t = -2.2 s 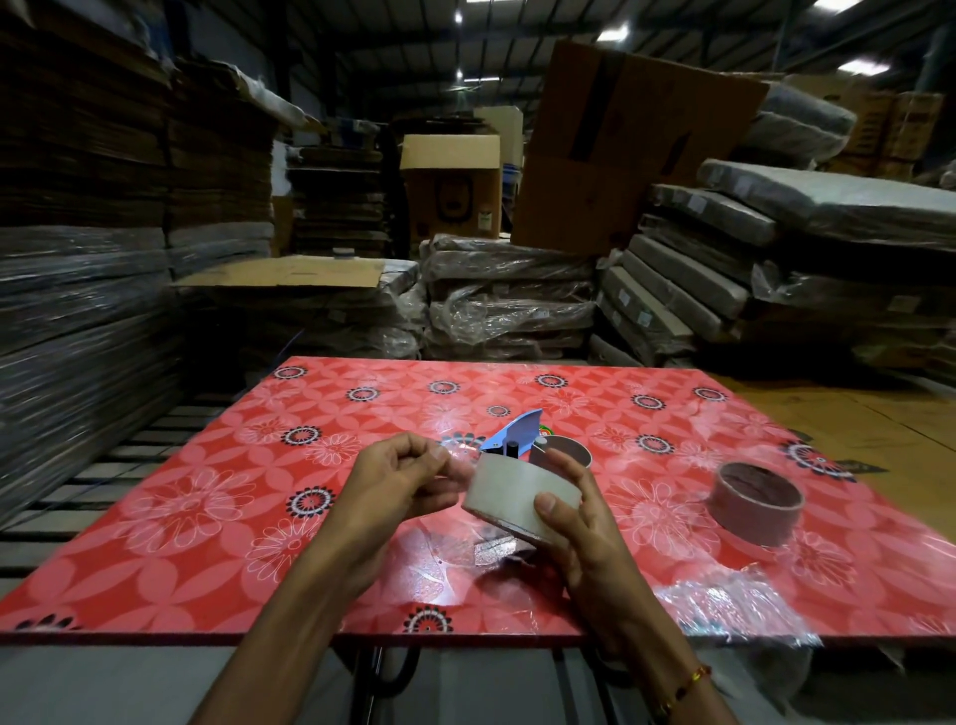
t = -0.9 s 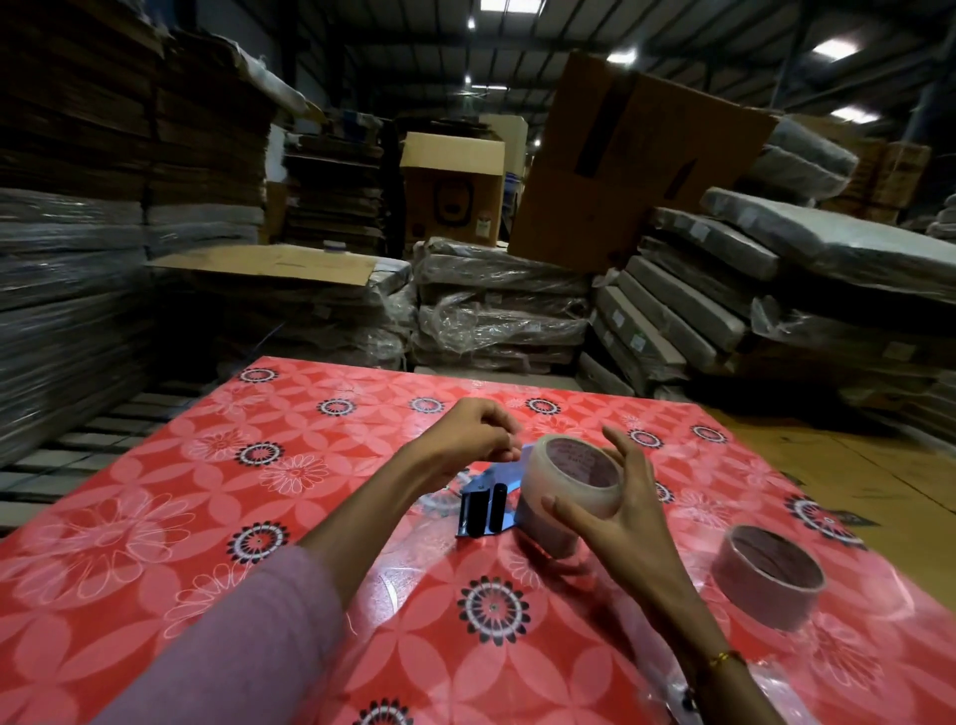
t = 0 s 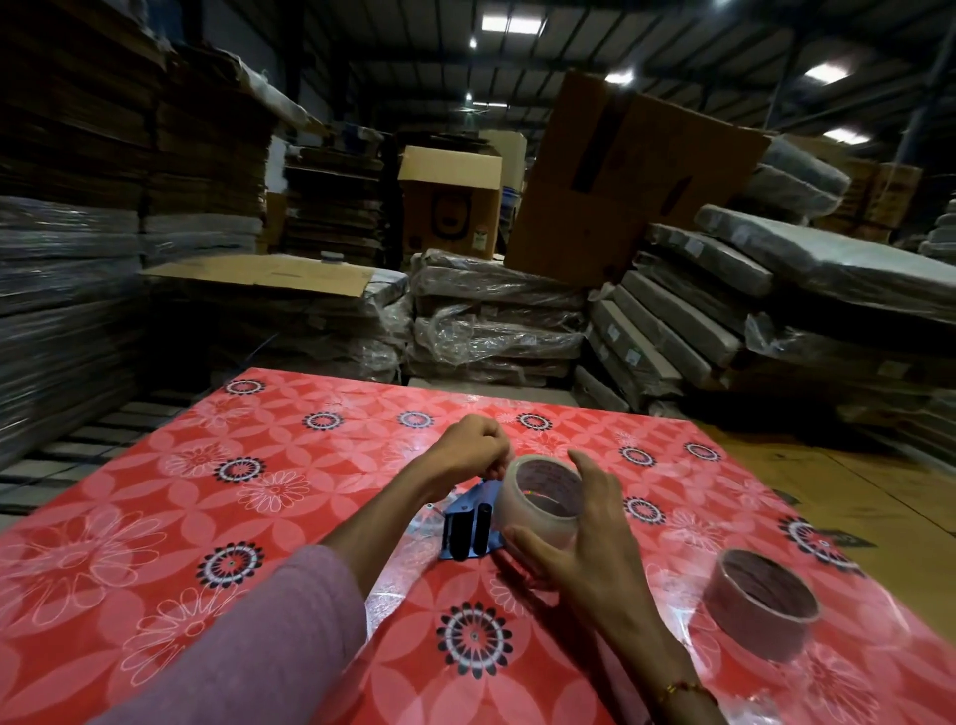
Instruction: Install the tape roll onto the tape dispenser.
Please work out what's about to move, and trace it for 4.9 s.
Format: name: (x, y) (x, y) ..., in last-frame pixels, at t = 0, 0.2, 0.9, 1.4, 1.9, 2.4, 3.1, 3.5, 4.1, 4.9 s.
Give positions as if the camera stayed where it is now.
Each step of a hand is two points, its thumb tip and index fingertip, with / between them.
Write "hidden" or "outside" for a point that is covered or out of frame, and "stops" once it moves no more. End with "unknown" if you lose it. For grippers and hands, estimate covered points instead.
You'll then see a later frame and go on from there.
clear packing tape roll: (541, 508) (537, 515) (571, 550) (570, 562) (567, 577) (568, 576) (562, 582) (563, 586) (558, 585) (568, 603)
blue tape dispenser: (474, 520) (474, 520) (509, 543) (509, 548) (498, 543) (495, 542) (484, 550) stops
left hand: (491, 453)/(507, 460) (487, 459)/(504, 471) (527, 445)/(542, 449) (487, 487)/(488, 485) (511, 569)/(486, 544) (501, 562)/(484, 540) (486, 556)/(473, 528) (486, 558)/(472, 529) (487, 558)/(480, 512) (491, 565)/(495, 514)
right hand: (509, 533)/(568, 444) (505, 547)/(563, 452) (539, 583)/(598, 483) (539, 600)/(581, 505) (517, 508)/(530, 521) (517, 520)/(517, 529) (512, 530)/(500, 536) (518, 535)/(494, 546) (511, 530)/(501, 535) (510, 536)/(515, 535)

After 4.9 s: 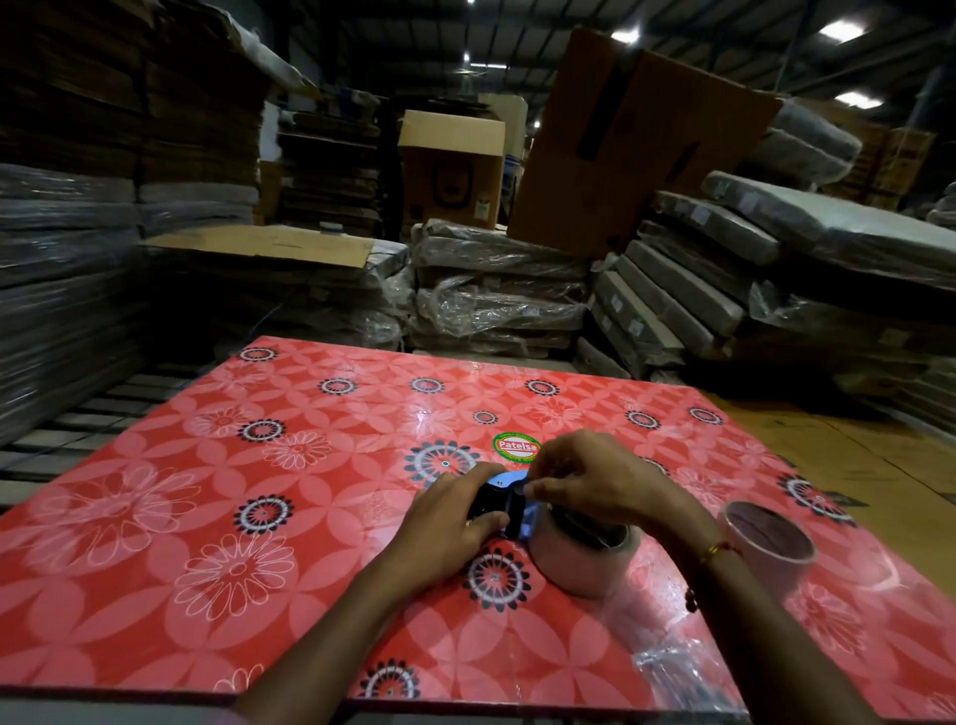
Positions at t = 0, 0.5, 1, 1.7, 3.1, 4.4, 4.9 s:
left hand: (509, 515)/(512, 468) (507, 515)/(510, 466) (507, 518)/(507, 472) (508, 516)/(511, 474) (503, 482)/(510, 472) (503, 488)/(518, 476) (493, 500)/(505, 463)
right hand: (528, 487)/(532, 487) (534, 487)/(543, 495) (527, 484)/(529, 491) (526, 480)/(524, 484) (513, 476)/(512, 479) (531, 480)/(529, 486) (526, 472)/(522, 477)

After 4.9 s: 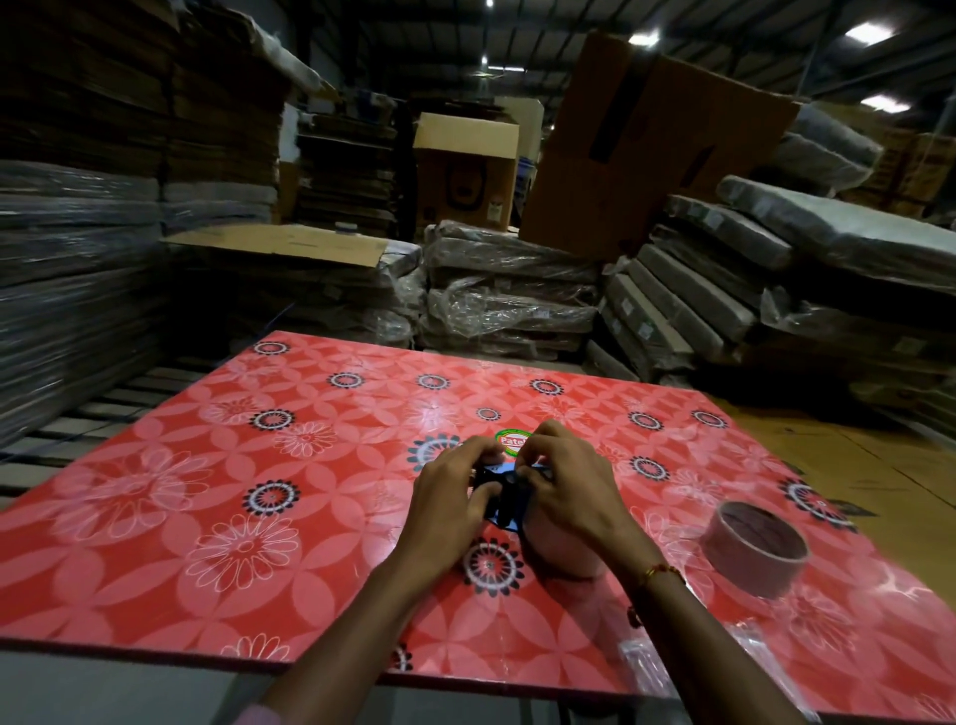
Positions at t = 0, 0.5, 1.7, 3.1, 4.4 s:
clear packing tape roll: (566, 537) (565, 540) (564, 546) (565, 551) (559, 558)
blue tape dispenser: (505, 495) (504, 497) (501, 505) (498, 512) (494, 519)
left hand: (491, 491)/(503, 455) (491, 493)/(505, 452) (492, 479)/(508, 471) (515, 472)/(513, 465) (481, 499)/(497, 482)
right hand: (524, 465)/(520, 469) (527, 459)/(531, 467) (518, 470)/(516, 478) (516, 472)/(534, 466) (521, 498)/(500, 496)

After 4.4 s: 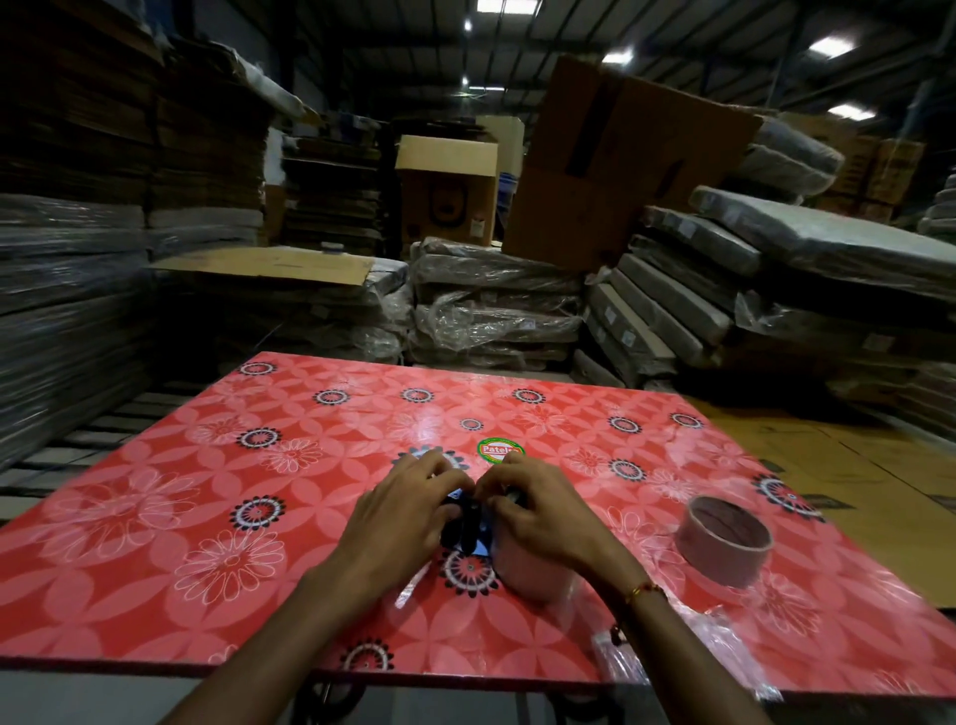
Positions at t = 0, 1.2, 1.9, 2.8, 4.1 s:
blue tape dispenser: (472, 523) (477, 514) (484, 513) (482, 501) (475, 499)
left hand: (459, 504)/(474, 487) (467, 495)/(475, 491) (462, 528)/(461, 511) (456, 495)/(462, 495) (460, 502)/(466, 499)
right hand: (497, 502)/(478, 500) (505, 490)/(498, 473) (499, 499)/(498, 486) (498, 480)/(497, 484) (493, 476)/(488, 480)

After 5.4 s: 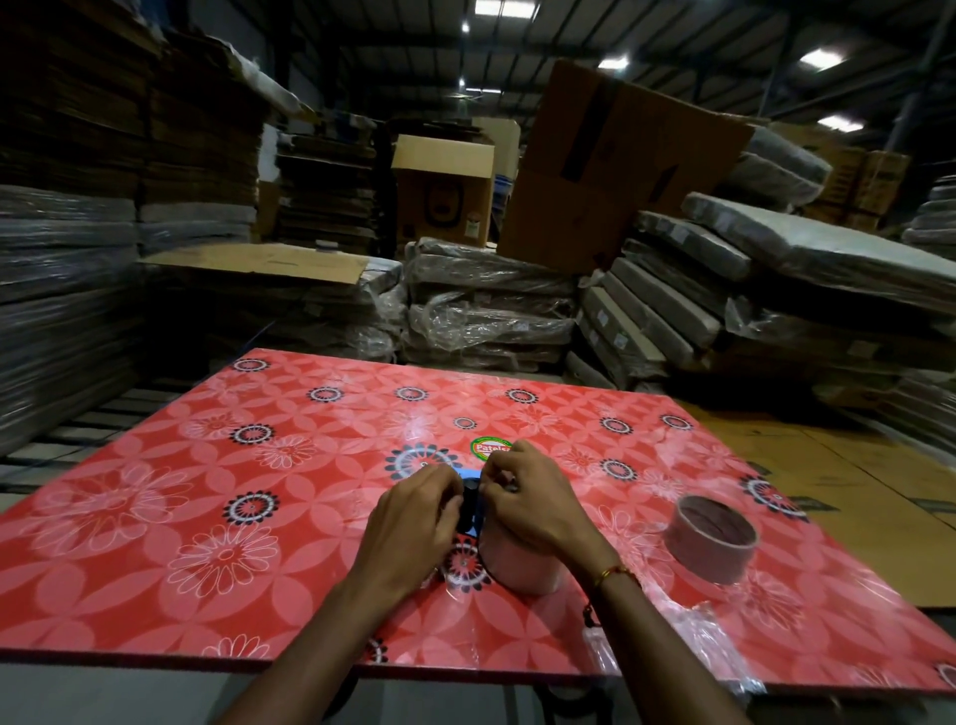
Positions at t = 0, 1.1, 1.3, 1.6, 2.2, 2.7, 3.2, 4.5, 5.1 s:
left hand: (457, 497)/(454, 500) (450, 507)/(442, 516) (447, 515)/(444, 518) (443, 515)/(440, 518) (440, 529)/(439, 525) (446, 500)/(443, 506) (441, 500)/(436, 507) (432, 513)/(427, 520) (444, 526)/(452, 523)
right hand: (486, 482)/(482, 487) (491, 477)/(490, 488) (484, 475)/(490, 486) (488, 481)/(492, 489) (484, 486)/(491, 492) (484, 482)/(489, 492) (478, 488)/(482, 497) (483, 494)/(484, 505) (484, 502)/(483, 508)

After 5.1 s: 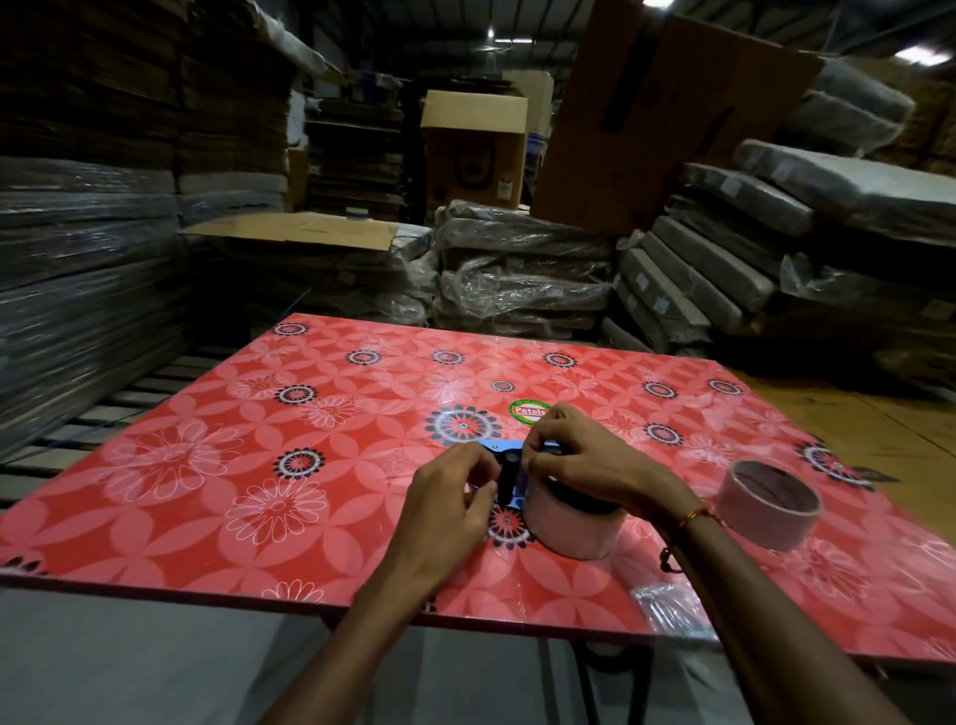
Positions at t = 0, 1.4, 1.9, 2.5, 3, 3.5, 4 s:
left hand: (487, 484)/(496, 481) (471, 459)/(475, 465) (472, 463)/(478, 467) (470, 478)/(469, 479) (463, 480)/(459, 476) (458, 474)/(445, 471) (459, 469)/(454, 469)
right hand: (527, 462)/(526, 468) (541, 441)/(535, 458) (539, 441)/(527, 452) (538, 446)/(525, 456) (542, 450)/(524, 456) (554, 447)/(528, 455) (543, 485)/(545, 476)

